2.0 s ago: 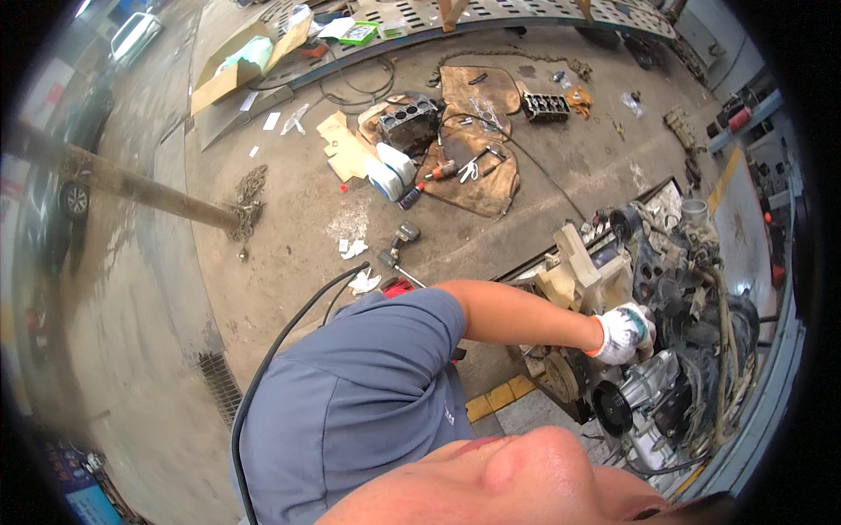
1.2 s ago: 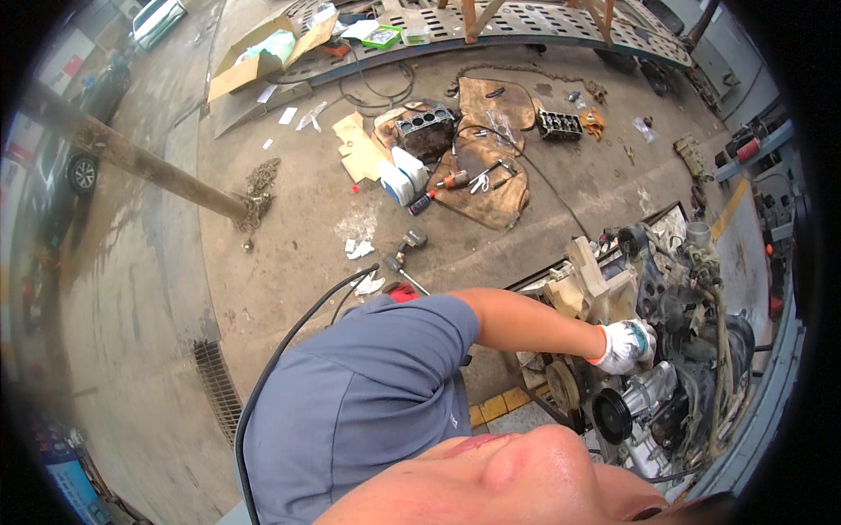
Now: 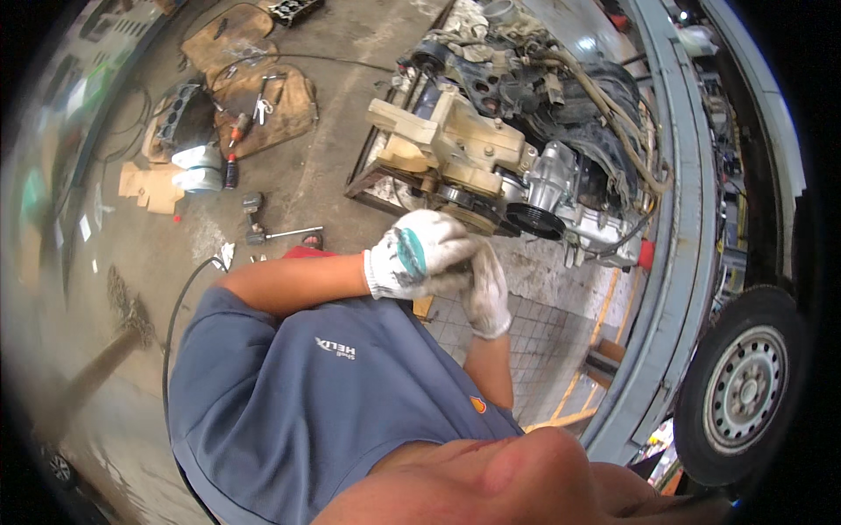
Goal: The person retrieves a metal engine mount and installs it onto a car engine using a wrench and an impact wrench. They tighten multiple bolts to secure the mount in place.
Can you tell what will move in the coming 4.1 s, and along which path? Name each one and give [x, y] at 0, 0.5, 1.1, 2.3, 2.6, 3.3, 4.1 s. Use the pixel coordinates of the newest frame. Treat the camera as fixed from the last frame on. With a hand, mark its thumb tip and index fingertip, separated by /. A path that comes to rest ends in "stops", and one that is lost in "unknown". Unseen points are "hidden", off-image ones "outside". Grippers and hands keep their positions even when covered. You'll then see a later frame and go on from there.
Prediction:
left hand: [462, 281]/[481, 249] [464, 257]/[482, 246] [529, 146]/[535, 137] stops
right hand: [467, 272]/[476, 241] [494, 235]/[482, 214] [495, 267]/[472, 247] [525, 236]/[511, 226] [517, 224]/[504, 218] stops

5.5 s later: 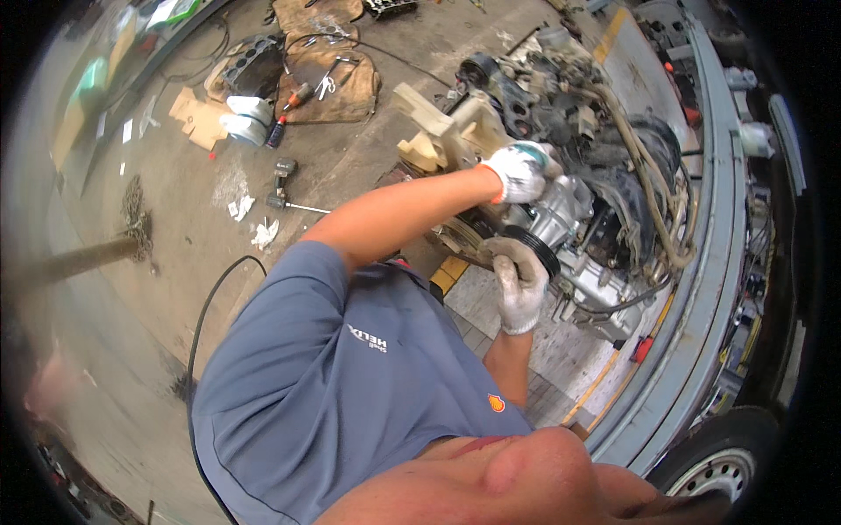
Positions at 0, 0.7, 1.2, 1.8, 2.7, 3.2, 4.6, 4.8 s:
left hand: [547, 185]/[557, 177] [456, 121]/[469, 99] [401, 146]/[436, 128] [401, 148]/[438, 137] stops
right hand: [499, 257]/[492, 246] [476, 268]/[472, 256] [494, 197]/[506, 184] [500, 184]/[515, 187] [502, 196]/[503, 217] [483, 175]/[493, 194] [663, 238]/[691, 251] [735, 210]/[749, 232]

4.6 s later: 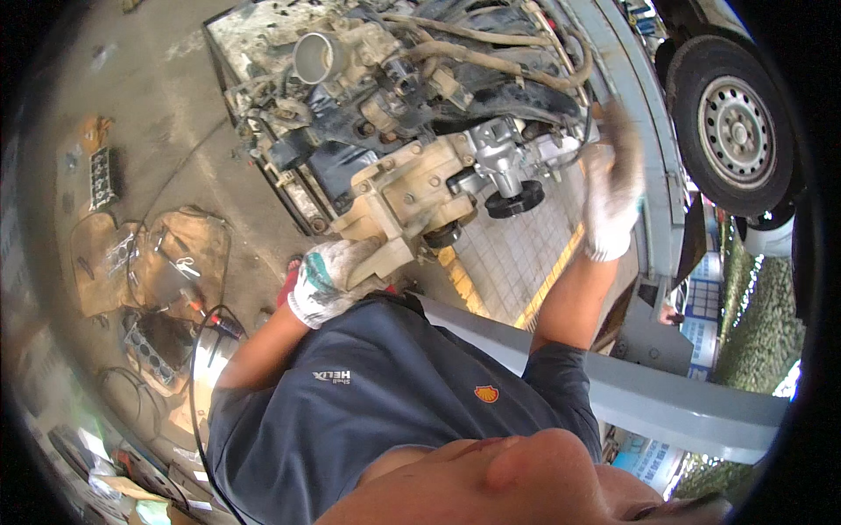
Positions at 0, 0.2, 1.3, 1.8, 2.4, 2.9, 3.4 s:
right hand: [610, 143]/[627, 117] [672, 118]/[678, 94] [413, 200]/[427, 190] stops

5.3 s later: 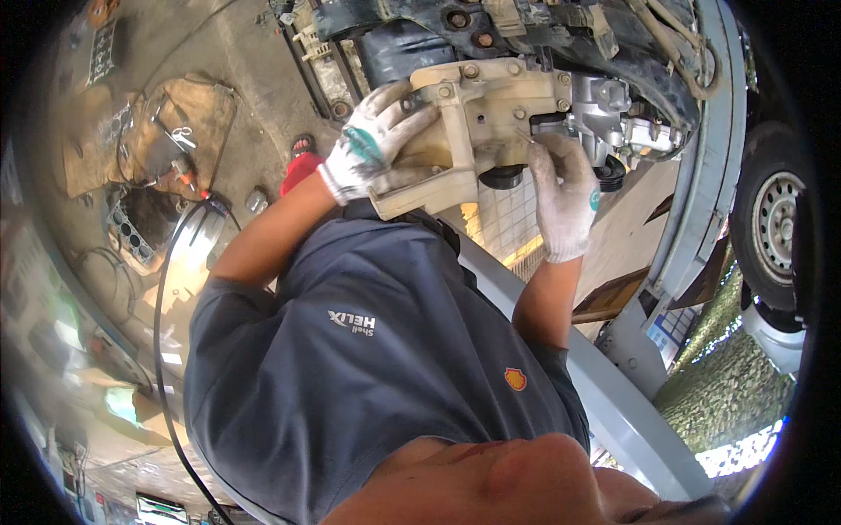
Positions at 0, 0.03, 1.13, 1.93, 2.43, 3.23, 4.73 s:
left hand: [422, 167]/[432, 112] [425, 164]/[434, 111] [441, 150]/[452, 107] [349, 111]/[330, 91] [310, 1]/outside [352, 62]/[390, 58] [460, 74]/[481, 86]
right hand: [533, 148]/[539, 140] [530, 150]/[538, 141] [493, 127]/[516, 124] [494, 105]/[499, 100] [496, 126]/[500, 122] [483, 148]/[487, 146] [488, 144]/[493, 142]

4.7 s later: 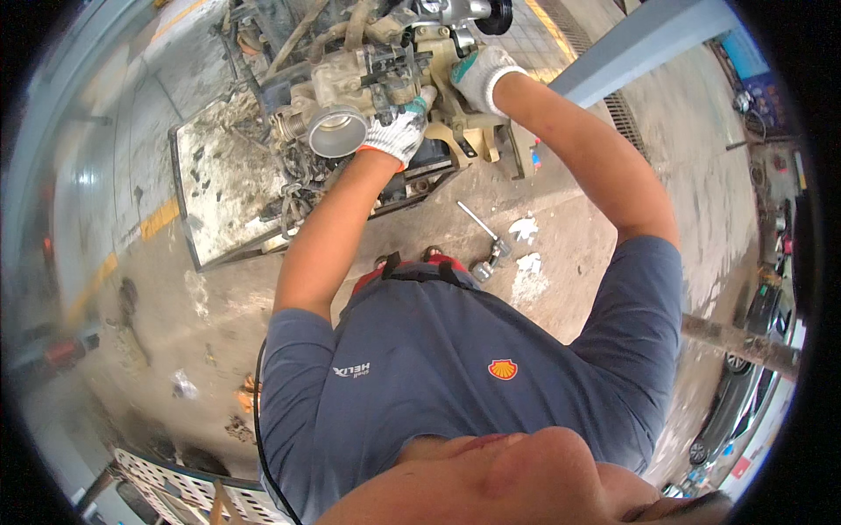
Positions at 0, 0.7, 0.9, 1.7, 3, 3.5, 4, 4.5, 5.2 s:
left hand: [421, 106]/[428, 89] [413, 105]/[424, 86] [411, 110]/[420, 90] [429, 159]/[428, 139] [216, 225]/[206, 224] [123, 259]/[117, 259] [84, 274]/[74, 282] [118, 284]/[95, 276] [368, 266]/[368, 253]
right hand: [477, 88]/[474, 82] [474, 91]/[470, 84] [470, 91]/[467, 83] [430, 67]/[442, 53] [448, 60]/[456, 46] [452, 69]/[460, 65] [445, 76]/[453, 79] [448, 80]/[462, 60] [511, 288]/[509, 286]

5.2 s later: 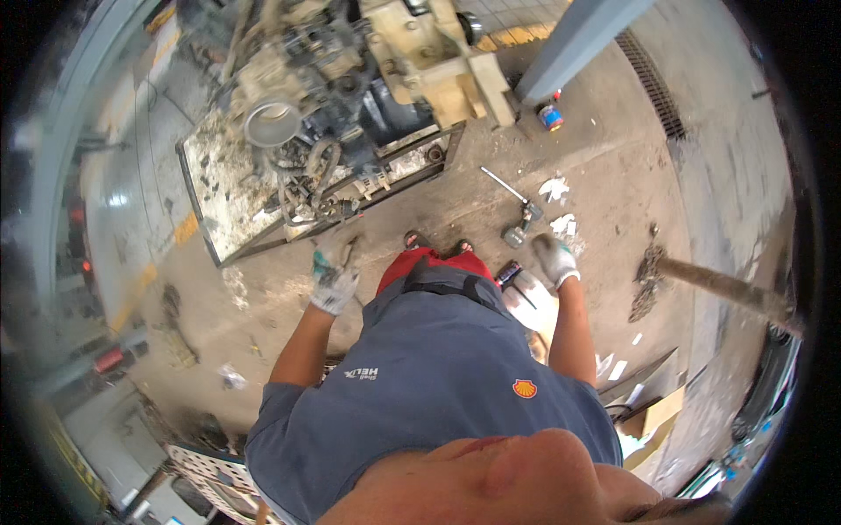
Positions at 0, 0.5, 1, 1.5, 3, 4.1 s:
ratchet wrench with black handle and long extension: hidden hidden [450, 325] [450, 325] [473, 319] [537, 59]
left hand: [363, 238]/[362, 225] [444, 148]/[452, 118] [455, 105]/[463, 86] [428, 250]/[447, 227] [423, 294]/[424, 287] [394, 243]/[416, 216]
right hand: [534, 252]/[533, 251] [492, 356]/[488, 358] [406, 358]/[402, 355] [371, 364]/[368, 362] [462, 351]/[473, 350] [567, 96]/[582, 65]

